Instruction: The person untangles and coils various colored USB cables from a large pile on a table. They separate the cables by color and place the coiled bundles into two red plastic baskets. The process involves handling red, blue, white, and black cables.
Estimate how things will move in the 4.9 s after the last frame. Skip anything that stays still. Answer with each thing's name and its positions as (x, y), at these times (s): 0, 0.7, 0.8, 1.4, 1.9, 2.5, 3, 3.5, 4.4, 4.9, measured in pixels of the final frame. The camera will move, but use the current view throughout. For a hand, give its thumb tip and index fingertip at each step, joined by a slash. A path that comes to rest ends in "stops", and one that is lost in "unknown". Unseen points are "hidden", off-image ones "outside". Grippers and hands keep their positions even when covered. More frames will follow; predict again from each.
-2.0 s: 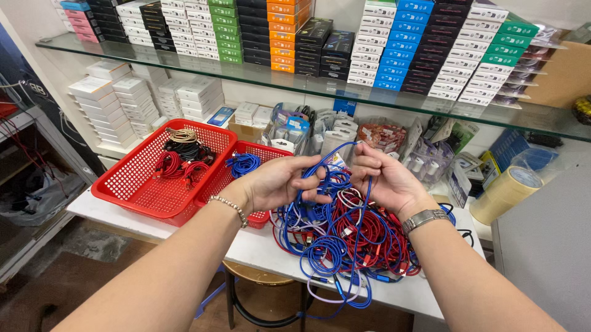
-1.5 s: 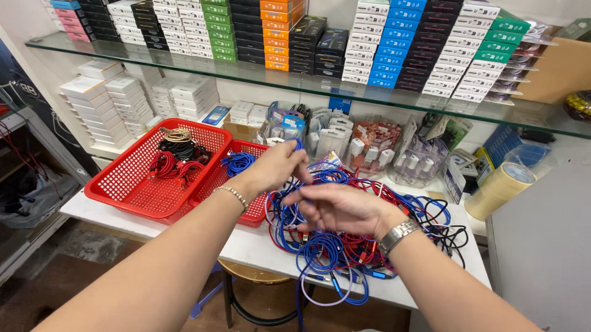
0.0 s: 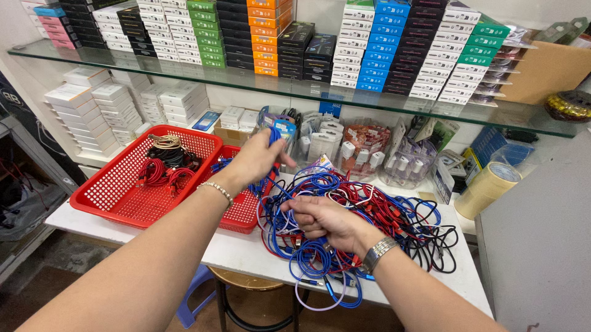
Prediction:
blue braided USB cable: (275, 143) (297, 178) (306, 177) (300, 178) (256, 157) (252, 169) (250, 176) stops
blue braided USB cable: (314, 259) (314, 259) (314, 259) (314, 259) (314, 259) (314, 259) (314, 259) (314, 259) (314, 259) (323, 247)
left hand: (288, 138)/(288, 146) (290, 153)/(299, 163) (289, 163)/(300, 169) (290, 170)/(295, 174) (251, 162)/(256, 163) (253, 172)/(251, 172) (261, 180)/(252, 170) (303, 174)/(301, 173) (331, 228)/(326, 215) (330, 232)/(330, 218)
right hand: (292, 201)/(284, 211) (316, 163)/(301, 163) (319, 160)/(308, 165) (314, 165)/(303, 170) (276, 155)/(269, 158) (275, 178)/(283, 174) (267, 190)/(268, 189) (324, 176)/(330, 174) (376, 190)/(387, 184) (345, 243)/(356, 233)

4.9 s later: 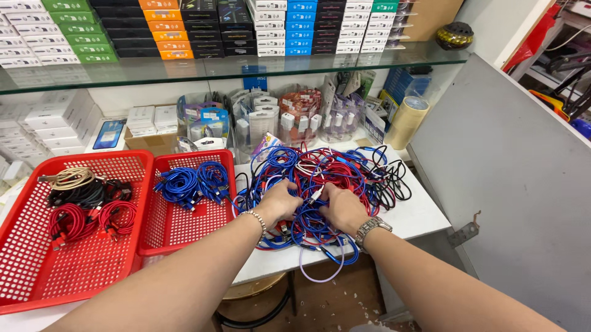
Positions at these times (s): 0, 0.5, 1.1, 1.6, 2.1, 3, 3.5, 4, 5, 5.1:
blue braided USB cable: (309, 219) (275, 177) (284, 144) (309, 129) (295, 160) (290, 148) (220, 151) (189, 148) (292, 170) (291, 169)
left hand: (301, 203)/(295, 190) (272, 157)/(282, 154) (249, 143)/(255, 136) (272, 130)/(273, 146) (285, 155)/(291, 164) (299, 155)/(293, 169) (194, 137)/(203, 141) (149, 142)/(161, 140) (287, 166)/(291, 171) (285, 159)/(288, 163)
right hand: (320, 208)/(326, 196) (319, 163)/(318, 155) (287, 115)/(271, 116) (334, 119)/(330, 121) (312, 142)/(317, 146) (289, 151)/(278, 151) (329, 180)/(323, 187) (350, 165)/(342, 171) (341, 145)/(330, 140) (324, 154)/(320, 149)

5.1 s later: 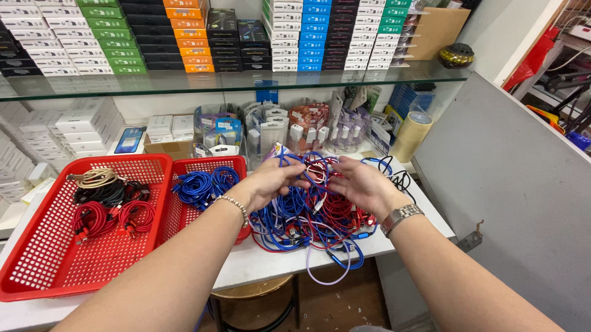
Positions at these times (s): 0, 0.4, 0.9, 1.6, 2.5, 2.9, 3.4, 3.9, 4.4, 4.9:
blue braided USB cable: (307, 171) (284, 163) (287, 167) (318, 168) (289, 147) (300, 169) (288, 140) (257, 157) (308, 132) (294, 179)
left hand: (299, 165)/(302, 169) (265, 139)/(272, 147) (298, 145)/(304, 171) (313, 158)/(318, 174) (283, 109)/(296, 110) (301, 166)/(310, 175) (273, 110)/(281, 115) (275, 167)/(265, 177) (292, 89)/(312, 90) (317, 170)/(321, 194)
right hand: (336, 160)/(333, 156) (349, 182)/(342, 196) (307, 161)/(299, 163) (335, 178)/(325, 179) (312, 179)/(303, 184) (325, 155)/(312, 169) (301, 181)/(284, 198) (331, 178)/(327, 186) (318, 173)/(318, 185) (333, 159)/(329, 170)

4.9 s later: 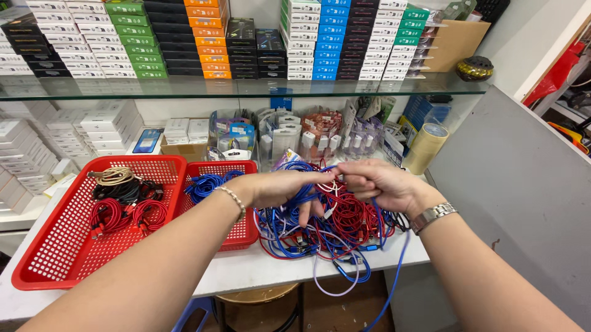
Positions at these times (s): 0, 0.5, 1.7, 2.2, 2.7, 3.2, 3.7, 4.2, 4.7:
blue braided USB cable: (303, 184) (287, 145) (272, 147) (311, 165) (279, 155) (286, 186) (268, 200) (207, 202) (196, 225)
left hand: (326, 176)/(329, 200) (312, 146)/(310, 170) (289, 149)/(294, 161) (300, 129)/(305, 139) (290, 153)/(295, 161) (301, 166)/(304, 183) (271, 194)/(279, 190) (221, 201)/(216, 199) (178, 213)/(180, 211)
right hand: (342, 165)/(338, 176) (317, 224)/(305, 230) (290, 224)/(272, 231) (345, 177)/(344, 183) (315, 166)/(295, 171) (305, 176)/(299, 184) (276, 186)/(276, 191) (226, 202)/(226, 202) (218, 220)/(218, 219)

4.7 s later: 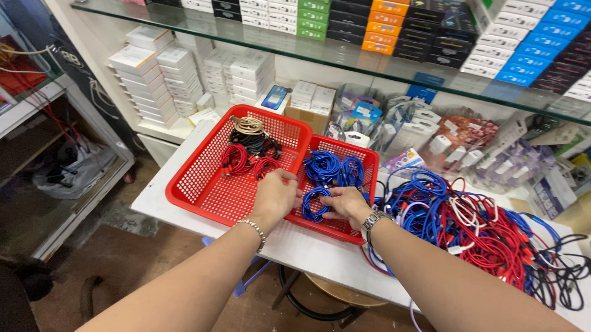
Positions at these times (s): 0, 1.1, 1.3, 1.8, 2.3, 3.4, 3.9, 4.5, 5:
blue braided USB cable: (316, 204) (332, 212) stops
white USB cable: (466, 212) (466, 212) (476, 206) (478, 179) (461, 161) (485, 206) (457, 181) (521, 230) (563, 231)
left hand: (296, 182)/(296, 179) (437, 194)/(437, 198) (450, 200)/(450, 206) (435, 138)/(453, 167) (469, 124)/(472, 135) (467, 184)/(459, 204) (369, 118)/(370, 126) (473, 196)/(466, 190) (472, 191)/(450, 207)
right hand: (322, 199)/(321, 197) (482, 207)/(479, 207) (459, 223)/(454, 216) (499, 161)/(502, 153) (500, 201)/(481, 202) (494, 194)/(484, 197) (536, 224)/(508, 229) (580, 187)/(586, 217) outside

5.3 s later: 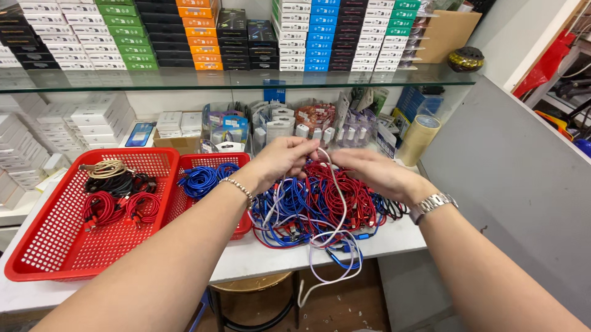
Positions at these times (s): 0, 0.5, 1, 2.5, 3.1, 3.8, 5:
white USB cable: (331, 171) (330, 123) (254, 145) (262, 130) (277, 146) (283, 171) (274, 172)
left hand: (316, 141)/(313, 159) (281, 144)/(289, 159) (245, 112)/(259, 107) (242, 106)/(258, 106) (263, 110)/(276, 126) (273, 166)/(272, 188) (269, 149)/(274, 160)
right hand: (346, 157)/(331, 159) (373, 128)/(362, 127) (274, 208)/(276, 219) (280, 187)/(271, 193) (308, 146)/(305, 156) (309, 157)/(307, 164) (277, 162)/(270, 170)

